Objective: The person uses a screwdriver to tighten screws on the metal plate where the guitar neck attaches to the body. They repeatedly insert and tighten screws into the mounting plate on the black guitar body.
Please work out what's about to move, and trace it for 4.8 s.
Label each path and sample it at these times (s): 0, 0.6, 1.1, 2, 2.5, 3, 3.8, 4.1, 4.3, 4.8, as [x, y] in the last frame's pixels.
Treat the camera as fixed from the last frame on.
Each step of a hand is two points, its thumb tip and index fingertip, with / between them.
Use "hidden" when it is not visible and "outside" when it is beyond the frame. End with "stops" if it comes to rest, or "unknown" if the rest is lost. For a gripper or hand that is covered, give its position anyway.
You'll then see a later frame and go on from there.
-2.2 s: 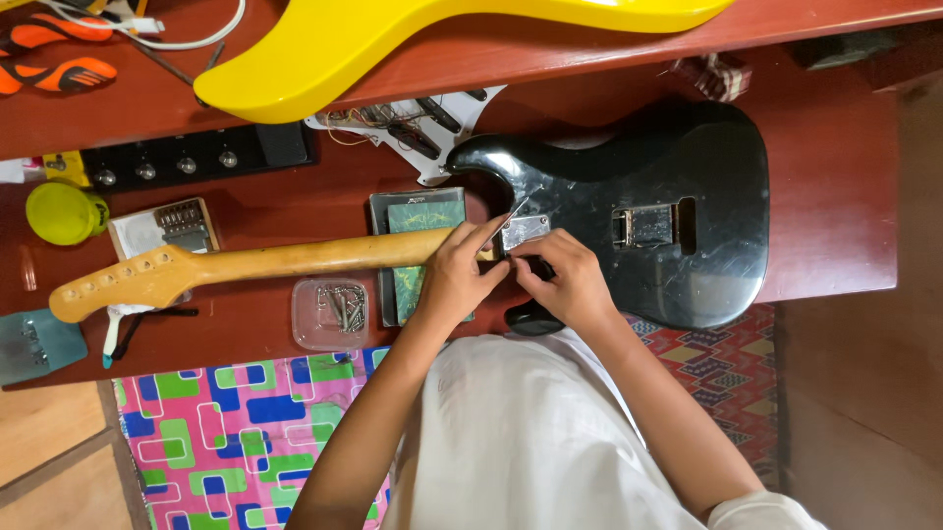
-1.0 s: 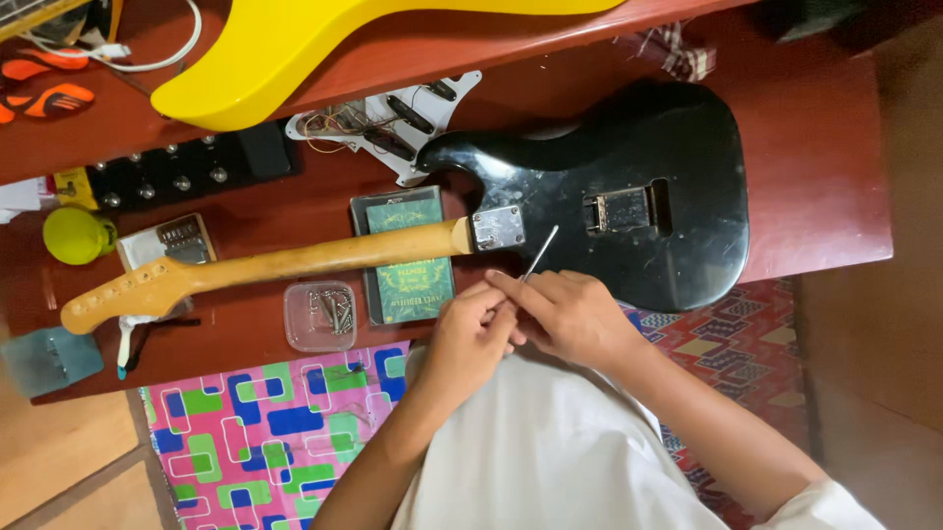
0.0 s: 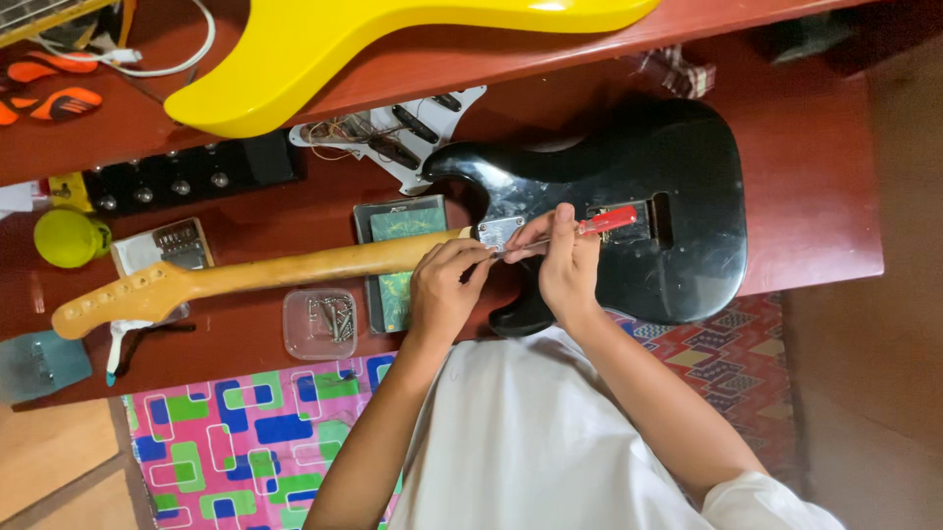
red-handled screwdriver: [567, 234] [551, 242] [542, 236] [522, 218] [514, 222] [520, 232] [502, 224] [512, 228] [505, 224] [494, 230]
left hand: [491, 259]/[492, 254] [484, 258]/[488, 256] [484, 256]/[485, 253] [548, 217]/[552, 197] [519, 227]/[531, 203] [511, 253]/[525, 243] [516, 241]/[517, 217] [511, 229]/[521, 226] [518, 238]/[514, 212] [506, 243]/[509, 221]
right hand: [570, 207]/[518, 245] [547, 214]/[505, 248] [534, 207]/[501, 251] [520, 230]/[517, 187] [540, 229]/[511, 204] [507, 244]/[529, 225] [505, 233]/[529, 224] [528, 237]/[520, 218] [527, 228]/[524, 214] [502, 238]/[511, 227]

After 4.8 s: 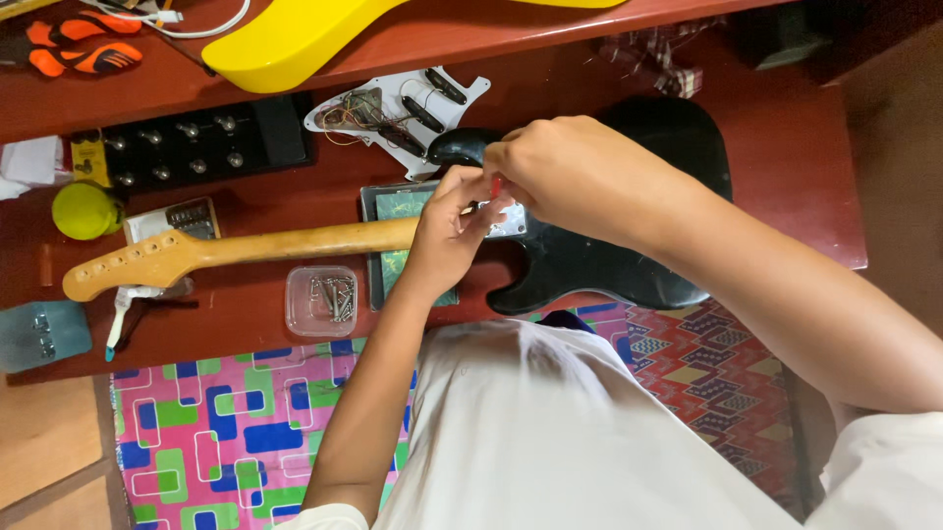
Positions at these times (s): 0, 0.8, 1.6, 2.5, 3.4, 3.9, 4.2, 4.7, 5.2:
left hand: [506, 206]/[510, 186] [499, 206]/[507, 189] [480, 213]/[497, 205] [502, 213]/[504, 192] [511, 217]/[510, 191] [506, 216]/[512, 205] [506, 218]/[504, 196] [511, 215]/[497, 199] [517, 213]/[513, 184]
right hand: [503, 190]/[511, 180] [500, 200]/[506, 173] [513, 201]/[519, 197] [500, 200]/[530, 187] [486, 185]/[522, 182] [496, 206]/[515, 181] [505, 201]/[520, 186] [510, 193]/[517, 179] [531, 186]/[537, 182]

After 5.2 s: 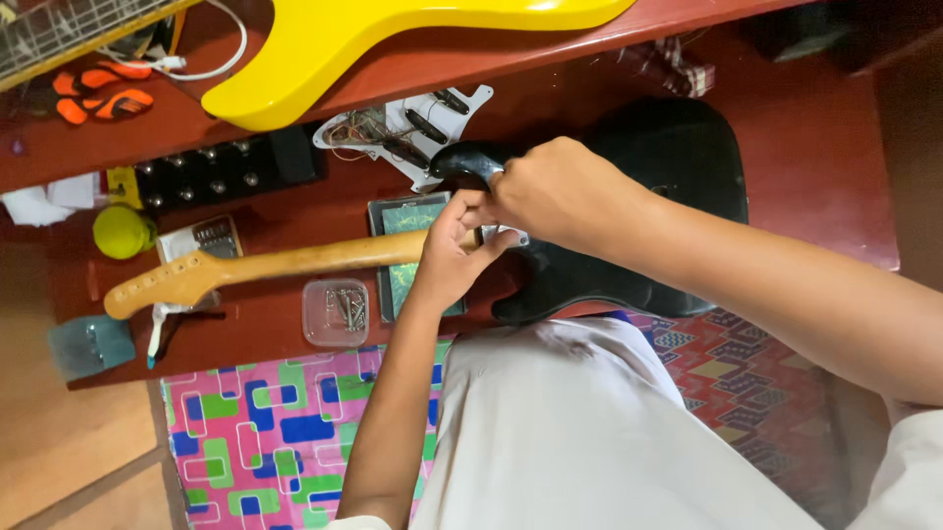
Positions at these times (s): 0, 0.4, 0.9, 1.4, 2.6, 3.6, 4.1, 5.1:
red-handled screwdriver: hidden [490, 215] [482, 214] hidden hidden [470, 184] [470, 233] [265, 339]
left hand: [505, 230]/[502, 200] [496, 222]/[508, 214] [496, 231]/[505, 220] [495, 233]/[501, 238] [502, 240]/[508, 226] [461, 211]/[485, 203] [486, 253]/[481, 220] [273, 348]/[266, 331]
right hand: [515, 206]/[521, 203] [501, 216]/[507, 208] [503, 226]/[508, 213] [493, 230]/[488, 222] [504, 237]/[514, 229] [468, 191]/[477, 170] [523, 266]/[511, 235] [351, 341]/[372, 297]

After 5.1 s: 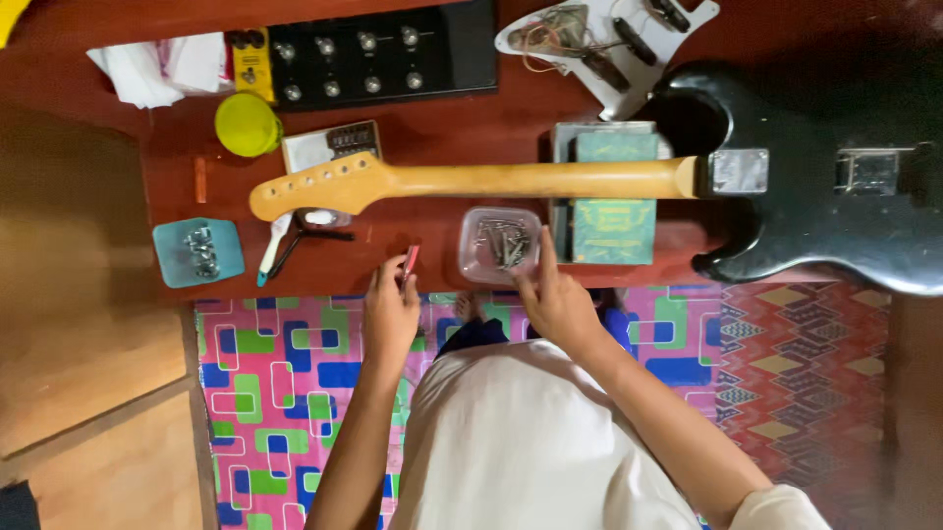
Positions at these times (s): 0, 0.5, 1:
red-handled screwdriver: [408, 266] [378, 235] [354, 256]
clear plastic container of screws: [500, 246] [425, 235] [410, 233]
left hand: [409, 278]/[402, 258] [389, 248]/[380, 236] [418, 271]/[438, 260]
right hand: [514, 279]/[537, 233] [462, 252]/[472, 224] [580, 298]/[569, 271]

